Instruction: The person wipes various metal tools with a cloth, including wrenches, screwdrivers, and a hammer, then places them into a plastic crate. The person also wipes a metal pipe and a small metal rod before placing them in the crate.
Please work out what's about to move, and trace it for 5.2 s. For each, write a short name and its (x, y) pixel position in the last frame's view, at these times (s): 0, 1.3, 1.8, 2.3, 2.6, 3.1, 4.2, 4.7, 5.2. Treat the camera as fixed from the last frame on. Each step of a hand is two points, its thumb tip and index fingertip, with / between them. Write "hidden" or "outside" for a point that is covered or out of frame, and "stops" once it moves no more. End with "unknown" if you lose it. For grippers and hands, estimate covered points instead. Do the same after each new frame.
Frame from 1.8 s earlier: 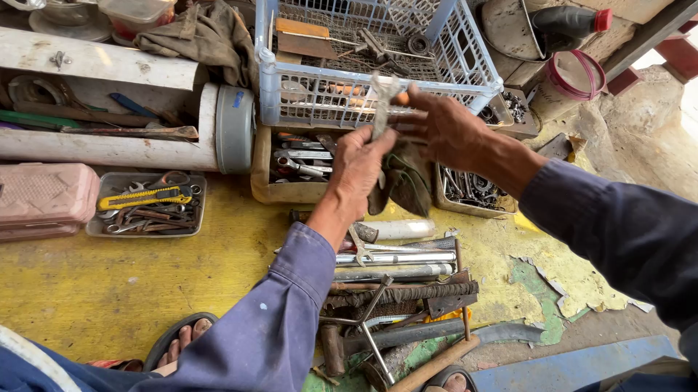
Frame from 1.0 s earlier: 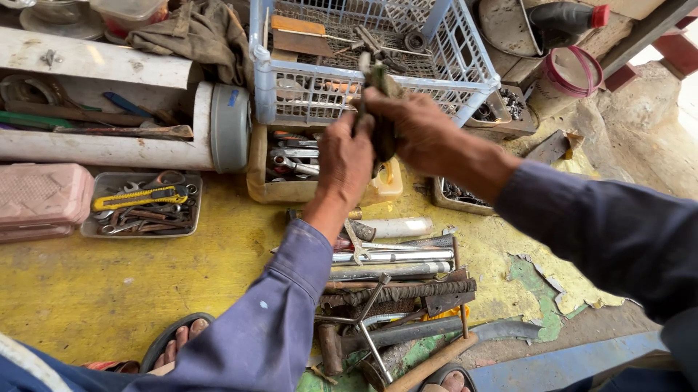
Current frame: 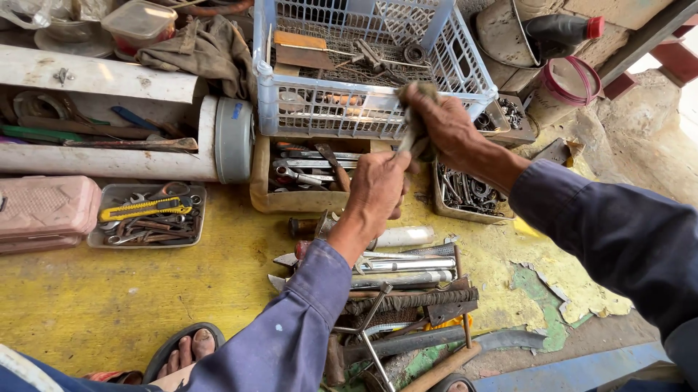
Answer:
large silver open-end wrench: (408, 138) (359, 112) (354, 107) (329, 115) (284, 113) (298, 172) hidden hidden hidden
small olive wiping cloth: (419, 114) (419, 125) (411, 127) (398, 137) (403, 149) (346, 225) (389, 140) (384, 132) (404, 135)
left hand: (406, 151)/(415, 172) (311, 66)/(323, 95) (315, 64)/(328, 93) (316, 92)/(318, 106) (267, 98)/(276, 104) (276, 155)/(287, 164) (384, 156)/(378, 160) (376, 152)/(374, 152) (396, 156)/(388, 165)
right hand: (410, 89)/(403, 106) (404, 124)/(408, 142) (401, 125)/(401, 135) (394, 116)/(382, 119) (392, 137)/(390, 154) (346, 238)/(352, 222) (377, 130)/(365, 133) (376, 130)/(372, 136) (405, 112)/(401, 121)

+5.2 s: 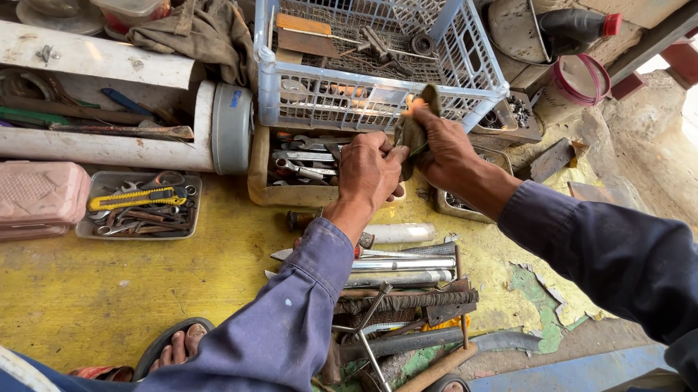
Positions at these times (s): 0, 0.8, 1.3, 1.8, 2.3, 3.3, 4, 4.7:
small olive wiping cloth: (414, 128) (443, 104) (401, 126) (383, 173) (389, 178) (439, 67) (362, 152) (370, 161)
small silver open-end wrench: hidden (415, 143) (390, 144) (366, 145) (344, 146) hidden hidden hidden
left hand: (406, 151)/(397, 160) (415, 155)/(409, 164) (407, 162)/(399, 168) (364, 122)/(360, 138) (322, 122)/(322, 136) (316, 121)/(310, 131) (354, 149)/(362, 156) (363, 156)/(369, 163)
right hand: (418, 104)/(412, 114) (445, 80)/(441, 88) (403, 110)/(400, 124) (373, 147)/(376, 166) (376, 159)/(375, 173) (435, 34)/(436, 65) (419, 67)/(428, 72) (423, 82)/(427, 95)

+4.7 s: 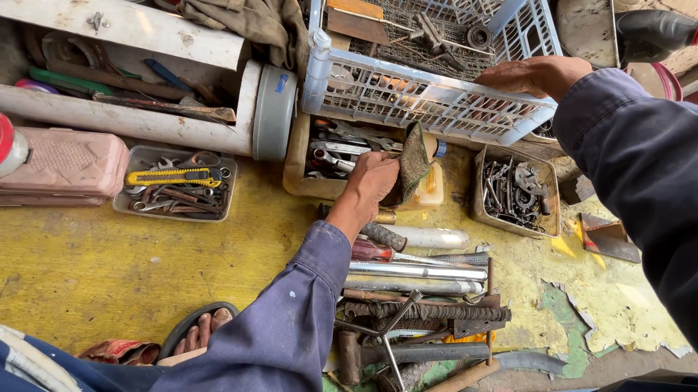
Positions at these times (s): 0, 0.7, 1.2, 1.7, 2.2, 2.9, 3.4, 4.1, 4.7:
small olive wiping cloth: (410, 166) (402, 169) (389, 165) (383, 165) (397, 192) (381, 217) (366, 178) (376, 185) (378, 92)
long thin twisted metal rod: hidden hidden hidden (388, 88) (432, 96) (152, 112) (164, 109) stops
short white pipe: (422, 237) (422, 237) (422, 237) (422, 237) (422, 237) (422, 237) (422, 237) (427, 226) (403, 60)
left hand: (404, 160)/(408, 167) (392, 165)/(399, 171) (374, 163)/(375, 176) (370, 164)/(374, 173) (390, 176)/(392, 193) (381, 181)/(390, 179) (355, 157)/(366, 169) (382, 158)/(377, 155) (337, 41)/(371, 69)
right hand: (474, 84)/(475, 97) (471, 79)/(481, 82) (473, 81)/(470, 88) (486, 78)/(475, 75) (451, 128)/(452, 138) (201, 105)/(198, 101) (404, 161)/(404, 162) (474, 237)/(470, 227) (433, 137)/(425, 121)

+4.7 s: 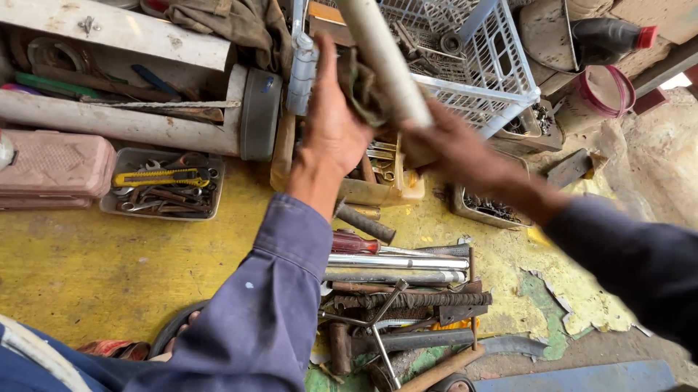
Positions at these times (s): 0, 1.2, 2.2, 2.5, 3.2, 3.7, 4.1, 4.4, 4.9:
small olive wiping cloth: (362, 89) hidden (338, 202) (340, 208) hidden hidden hidden (348, 199) (363, 172)
short white pipe: (384, 60) (351, 109) (239, 85) (180, 83) (166, 96) (157, 90) (157, 96) (144, 102) (140, 98)
left hand: (324, 42)/(355, 68) (387, 89)/(363, 99) (358, 189)/(351, 182) (360, 192)/(348, 182) (321, 182)/(323, 165) (342, 161)/(341, 139) (340, 177)/(333, 158) (354, 179)/(337, 167) (365, 148)/(354, 151)
right hand: (413, 130)/(406, 116) (434, 105)/(415, 113) (351, 80)/(343, 88) (257, 72)/(252, 91) (218, 99)/(212, 105) (239, 70)/(222, 85) (224, 86)/(217, 100) (233, 107)/(233, 107) (449, 30)/(452, 39)

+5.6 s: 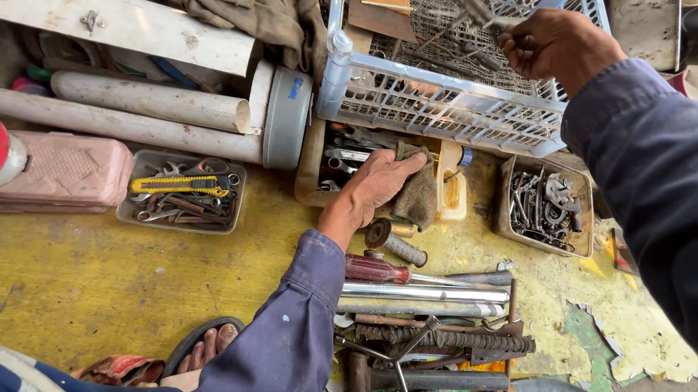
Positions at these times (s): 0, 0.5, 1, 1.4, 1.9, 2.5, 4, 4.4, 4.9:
small olive wiping cloth: (414, 187) (411, 196) (415, 197) (416, 189) (456, 169) (371, 96) (379, 92) (370, 93) (346, 84)
metal puller tool with threaded bolt: (482, 14) (501, 14) (480, 9) outside (573, 273) (408, 115) (419, 184) (418, 173) (392, 128)
left hand: (424, 156)/(417, 176) (420, 155)/(402, 168) (423, 157)/(406, 177) (424, 140)/(416, 156) (432, 110)/(454, 114) (348, 69)/(363, 71) (367, 68)/(375, 68) (379, 87)/(367, 67) (351, 69)/(339, 45)
right hand: (517, 24)/(507, 38) (538, 26)/(529, 41) outside/(477, 5) outside (502, 103)/(488, 114) (433, 91)/(421, 97) (430, 139)/(423, 134) (434, 132)/(426, 131) (442, 140)/(450, 84)

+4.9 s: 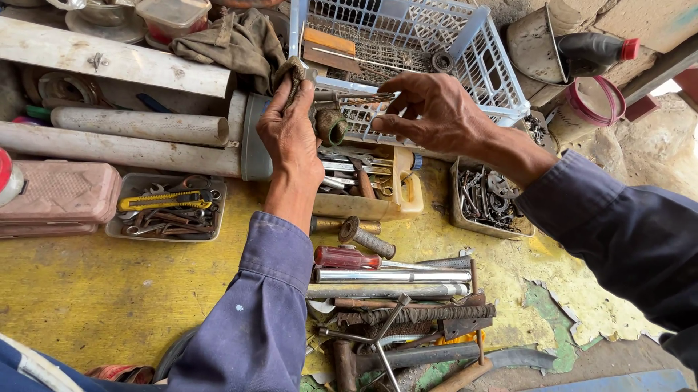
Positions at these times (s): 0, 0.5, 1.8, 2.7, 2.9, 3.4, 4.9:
small olive wiping cloth: (305, 96) (306, 98) (290, 67) (315, 77) (321, 73) (291, 81) (299, 76)
metal puller tool with threaded bolt: (333, 98) (334, 105) (325, 74) (341, 103) (353, 113) hidden (154, 203)
left hand: (308, 84)/(297, 68) (311, 86)/(302, 71) (298, 62)/(283, 44) (316, 72)/(318, 60) (343, 88)/(343, 88) (302, 84)/(308, 83) (298, 69)/(302, 67)
right hand: (379, 124)/(382, 89) (377, 115)/(379, 108) (390, 88)/(393, 87) (375, 125)/(373, 114) (379, 125)/(379, 122) (358, 157)/(356, 162) (383, 58)/(383, 64)

